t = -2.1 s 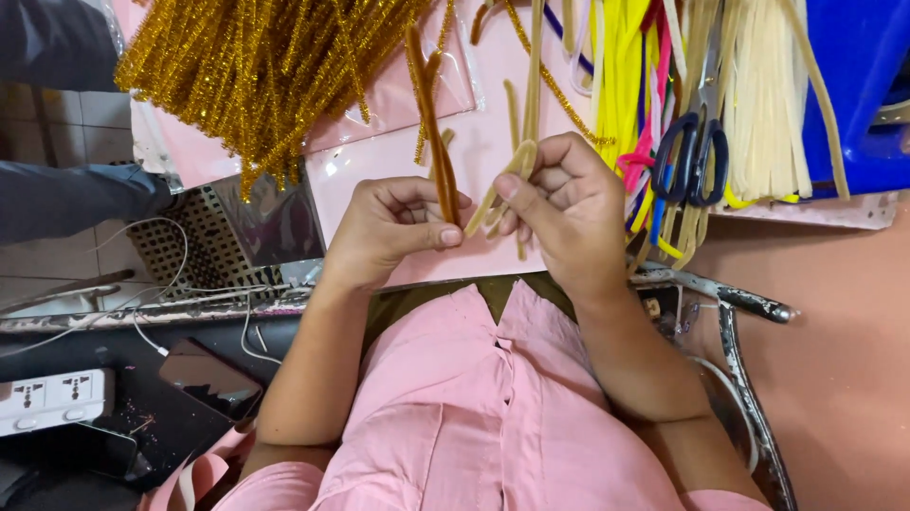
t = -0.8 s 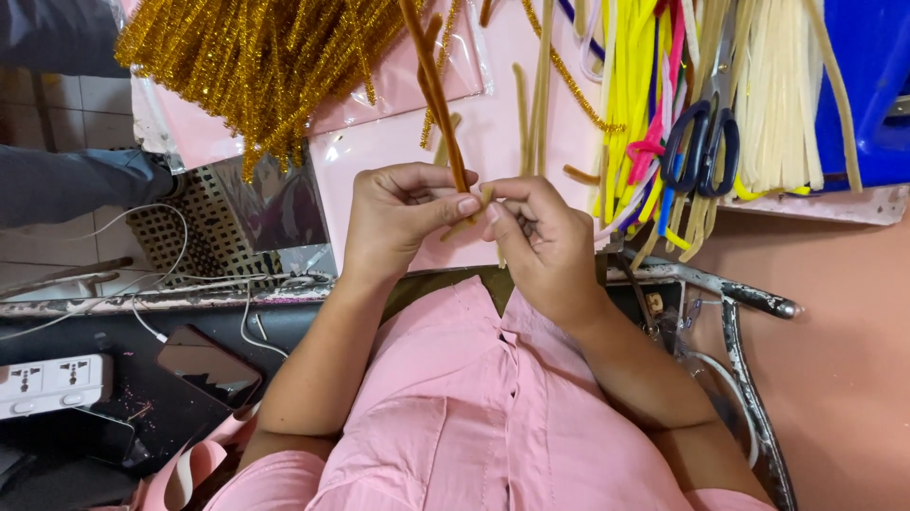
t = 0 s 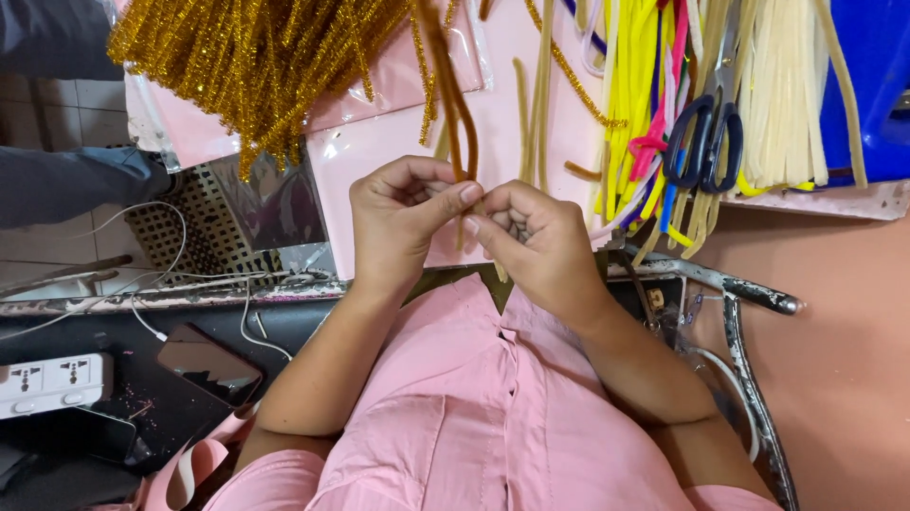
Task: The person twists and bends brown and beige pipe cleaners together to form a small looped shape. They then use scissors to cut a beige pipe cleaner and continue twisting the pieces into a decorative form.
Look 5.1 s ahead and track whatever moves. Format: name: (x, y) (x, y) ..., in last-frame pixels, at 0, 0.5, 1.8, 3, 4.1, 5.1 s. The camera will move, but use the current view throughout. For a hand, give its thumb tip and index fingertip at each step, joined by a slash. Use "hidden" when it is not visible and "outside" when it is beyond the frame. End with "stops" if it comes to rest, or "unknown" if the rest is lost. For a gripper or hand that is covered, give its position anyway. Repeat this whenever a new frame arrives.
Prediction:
brown pipe cleaner: (452, 92) (431, 95) (291, 140) (387, 106) (488, 125) (493, 127)
folded beige pipe cleaner: (465, 227) (463, 232) (410, 255) (465, 215) hidden hidden
folded beige pipe cleaner: (442, 142) (442, 142) (442, 142) (466, 194) (541, 182) (526, 226)
left hand: (483, 189)/(461, 172) (460, 177)/(449, 169) (391, 225)/(395, 212) (447, 195)/(449, 191) (491, 226)/(498, 217) (503, 236)/(509, 230)
right hand: (473, 220)/(475, 219) (464, 235)/(459, 249) (458, 180)/(437, 155) (470, 238)/(463, 225) (565, 162)/(562, 165) (506, 204)/(507, 182)

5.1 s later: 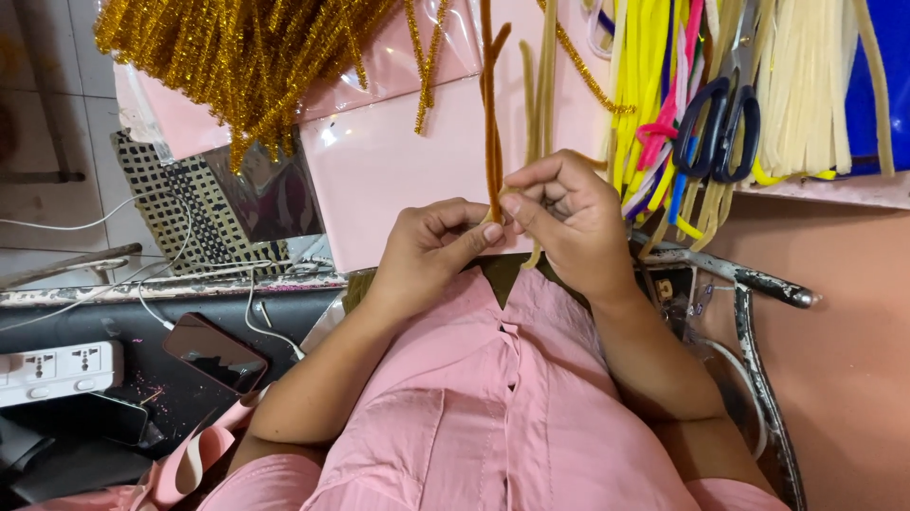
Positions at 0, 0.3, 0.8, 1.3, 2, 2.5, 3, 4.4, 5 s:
brown pipe cleaner: (492, 114) (463, 121) (481, 111) (452, 64) (482, 63) (477, 65) (560, 107) (539, 100) (486, 98)
folded beige pipe cleaner: (523, 220) (509, 216) (514, 245) (467, 200) (482, 201) (488, 191) (524, 244) (512, 247) (505, 229)
curved beige pipe cleaner: (532, 116) (532, 116) (532, 116) (528, 126) (490, 141) stops
short folded beige pipe cleaner: hidden hidden hidden hidden hidden (577, 69) (553, 173) (529, 229) (515, 219)
left hand: (503, 228)/(509, 222) (504, 223)/(512, 220) (498, 217)/(505, 209) (462, 163)/(467, 161) (478, 164)/(485, 161) (478, 157)/(490, 145) (529, 213)/(534, 210) (516, 216)/(522, 218) (510, 195)/(516, 196)
right hand: (505, 195)/(507, 172) (505, 219)/(494, 198) (504, 227)/(501, 212) (514, 188)/(540, 172) (597, 26)/(612, 26) (629, 62)/(626, 68) (558, 147)/(568, 122) (528, 194)/(532, 172) (523, 200)/(513, 182)

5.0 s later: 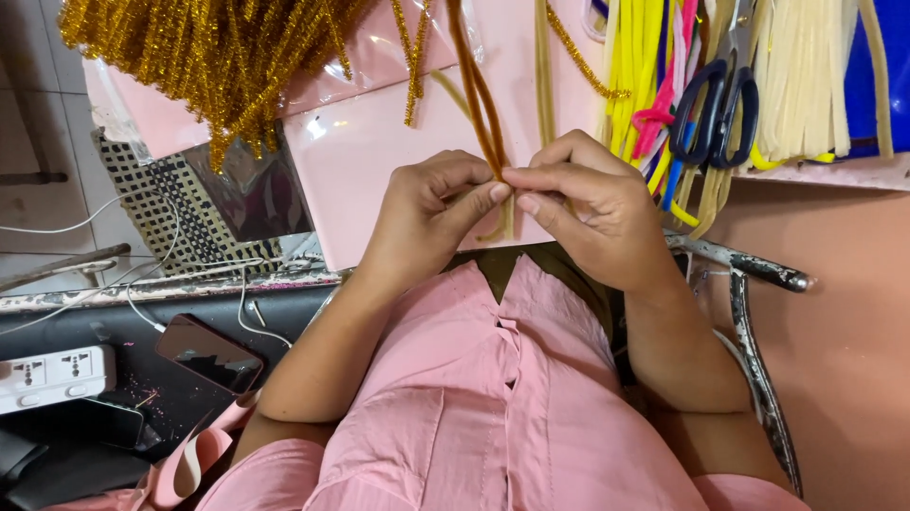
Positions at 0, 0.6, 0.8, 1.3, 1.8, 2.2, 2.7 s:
brown pipe cleaner: (476, 88) (628, 92) (630, 90) (662, 79) (682, 82) (670, 87) (673, 158)
folded beige pipe cleaner: hidden hidden (489, 219) (507, 191) (516, 196) (520, 219) hidden
folded beige pipe cleaner: (499, 223) (502, 249) (511, 247) (510, 209) (516, 205) hidden hidden
short folded beige pipe cleaner: (509, 213) (515, 236) (524, 233) (533, 212) (535, 216) (528, 223) hidden
left hand: (503, 188)/(509, 188) (516, 199)/(524, 203) (497, 183)/(517, 194) (516, 246)/(497, 229) (523, 239)/(517, 238) (550, 229)/(527, 166) (523, 207)/(527, 214)
right hand: (517, 193)/(506, 174) (517, 166)/(525, 177) (521, 167)/(528, 181) (555, 140)/(554, 153) (565, 155)/(559, 164) (542, 179)/(543, 178) (537, 178)/(535, 193)

